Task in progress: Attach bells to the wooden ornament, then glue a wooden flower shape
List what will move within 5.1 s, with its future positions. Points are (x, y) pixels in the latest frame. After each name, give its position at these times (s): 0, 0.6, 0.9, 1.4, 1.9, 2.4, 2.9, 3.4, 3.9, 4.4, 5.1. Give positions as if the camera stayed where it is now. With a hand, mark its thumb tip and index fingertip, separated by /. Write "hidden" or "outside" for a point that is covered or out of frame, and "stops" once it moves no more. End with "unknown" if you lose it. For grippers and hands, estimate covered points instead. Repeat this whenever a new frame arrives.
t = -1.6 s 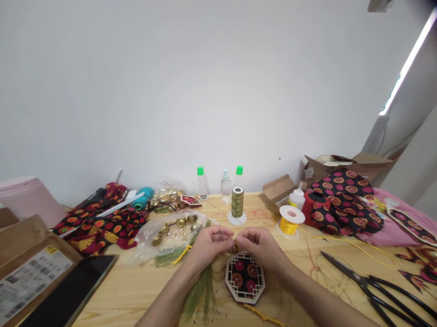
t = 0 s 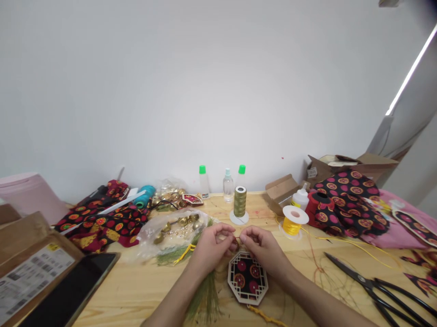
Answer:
left hand: (239, 237)/(235, 233) (235, 237)/(236, 232) (237, 239)/(234, 231) (236, 244)/(233, 232) (237, 239)/(234, 230) (239, 240)/(238, 234) (238, 237)/(237, 231) (240, 237)/(236, 229) (239, 239)/(236, 219) (240, 235)/(238, 226) (238, 235)/(238, 226)
right hand: (240, 236)/(241, 242) (239, 234)/(242, 242) (238, 239)/(239, 245) (239, 239)/(237, 246) (237, 243)/(236, 248) (245, 233)/(250, 248) (243, 242)/(242, 247) (242, 238)/(238, 248) (243, 240)/(238, 248) (242, 236)/(237, 242) (241, 236)/(239, 246)

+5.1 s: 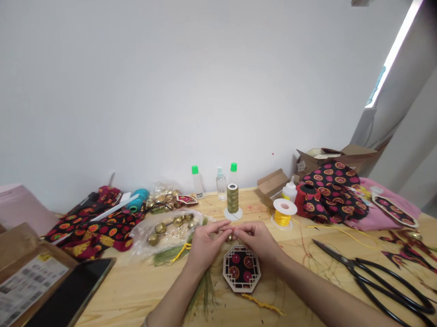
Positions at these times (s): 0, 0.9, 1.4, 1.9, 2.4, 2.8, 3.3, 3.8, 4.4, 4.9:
thin red thread: hidden hidden hidden (230, 228) (227, 229) (230, 234) (233, 229) (237, 223) (246, 215) (246, 217)
left hand: (231, 231)/(231, 222) (230, 231)/(224, 206) (232, 234)/(240, 219) (228, 226)/(221, 210) (226, 221)/(216, 210) (228, 234)/(226, 217) (233, 238)/(230, 216) (232, 228)/(228, 210) (236, 241)/(239, 224) (239, 244)/(242, 227)
right hand: (234, 231)/(232, 240) (236, 232)/(234, 242) (237, 232)/(237, 243) (231, 235)/(232, 231) (229, 243)/(227, 241) (235, 234)/(230, 231) (244, 232)/(241, 238) (234, 233)/(235, 245) (241, 222)/(239, 232) (240, 223)/(240, 233)

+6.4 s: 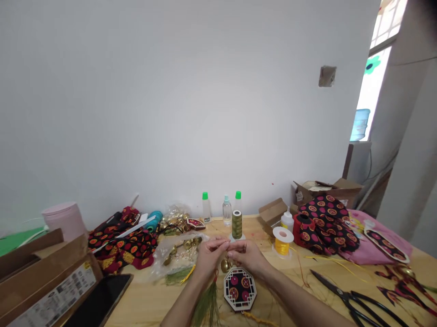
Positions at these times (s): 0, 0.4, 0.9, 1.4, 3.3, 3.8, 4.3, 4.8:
green tassel with red loop: (208, 305) (208, 305) (210, 313) (207, 296) stops
thin red thread: (227, 248) (231, 251) (228, 258) (222, 256) (224, 261) (225, 258) (222, 262) (222, 258)
left hand: (230, 243)/(232, 244) (215, 250)/(212, 259) (219, 278)/(216, 283) (220, 259)/(216, 257) (222, 263)/(220, 263) (215, 258)/(216, 261) (218, 260)/(220, 263) (217, 259)/(209, 244)
right hand: (226, 253)/(223, 252) (231, 251)/(231, 251) (227, 259)/(226, 260) (226, 259)/(224, 260) (229, 259)/(229, 264) (233, 248)/(233, 254) (226, 265)/(225, 269) (228, 261)/(228, 266)

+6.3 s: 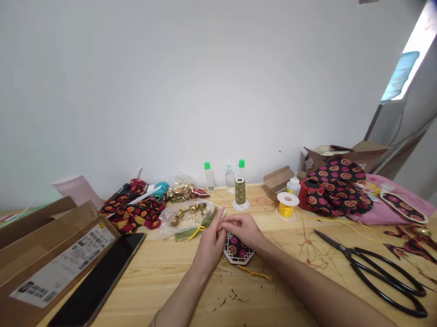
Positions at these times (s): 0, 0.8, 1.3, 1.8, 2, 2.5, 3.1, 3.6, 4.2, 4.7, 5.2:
gold bell: hidden (231, 225) (231, 223) (231, 224) (231, 224) (232, 225) (235, 220) (235, 218) (240, 222) (236, 219) (236, 218)
left hand: (227, 226)/(224, 207) (231, 230)/(234, 225) (232, 215)/(235, 216) (228, 215)/(229, 219) (227, 214)/(228, 219) (225, 215)/(228, 222) (228, 215)/(231, 221) (237, 206)/(239, 210) (244, 218)/(243, 225) (236, 212)/(238, 219) (235, 213)/(235, 214)
right hand: (223, 225)/(221, 225) (227, 217)/(227, 221) (236, 208)/(234, 210) (231, 214)/(227, 215) (230, 210)/(227, 209) (232, 204)/(230, 204) (236, 205)/(232, 205) (237, 207)/(230, 205) (235, 210)/(230, 209) (236, 209)/(233, 210) (233, 213)/(235, 217)

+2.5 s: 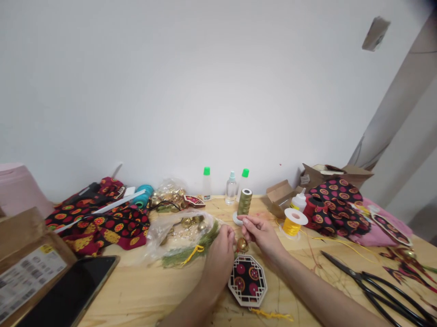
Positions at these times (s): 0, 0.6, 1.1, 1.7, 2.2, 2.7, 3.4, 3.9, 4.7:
gold bell: (242, 245) (245, 239) (247, 237) (252, 243) (247, 238) (246, 236) (245, 233) (241, 236) (241, 236)
left hand: (232, 232)/(235, 241) (235, 232)/(237, 239) (249, 222)/(248, 226) (258, 237)/(255, 245) (247, 230)/(247, 238) (248, 231)/(246, 231) (241, 227)/(245, 227) (239, 224)/(244, 227) (237, 225)/(236, 227)
right hand: (243, 219)/(237, 218) (248, 221)/(240, 220) (249, 224)/(241, 220) (246, 227)/(239, 226) (247, 225)/(242, 226) (246, 231)/(247, 235) (242, 239)/(237, 217) (243, 229)/(236, 227) (252, 230)/(248, 230)

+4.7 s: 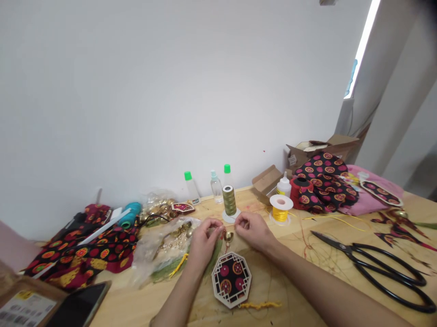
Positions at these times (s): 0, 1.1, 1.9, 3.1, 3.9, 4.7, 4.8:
gold bell: (228, 236) (228, 235) (229, 237) (227, 236) (223, 243) (231, 244) (232, 245)
left hand: (221, 226)/(222, 228) (219, 228)/(219, 233) (219, 230)/(217, 236) (219, 228)/(216, 234) (225, 228)/(226, 236) (232, 233)/(233, 239) (234, 236)/(235, 244)
right hand: (239, 227)/(235, 228) (244, 228)/(242, 230) (245, 225)/(245, 227) (240, 231)/(240, 232) (236, 230)/(233, 229) stops

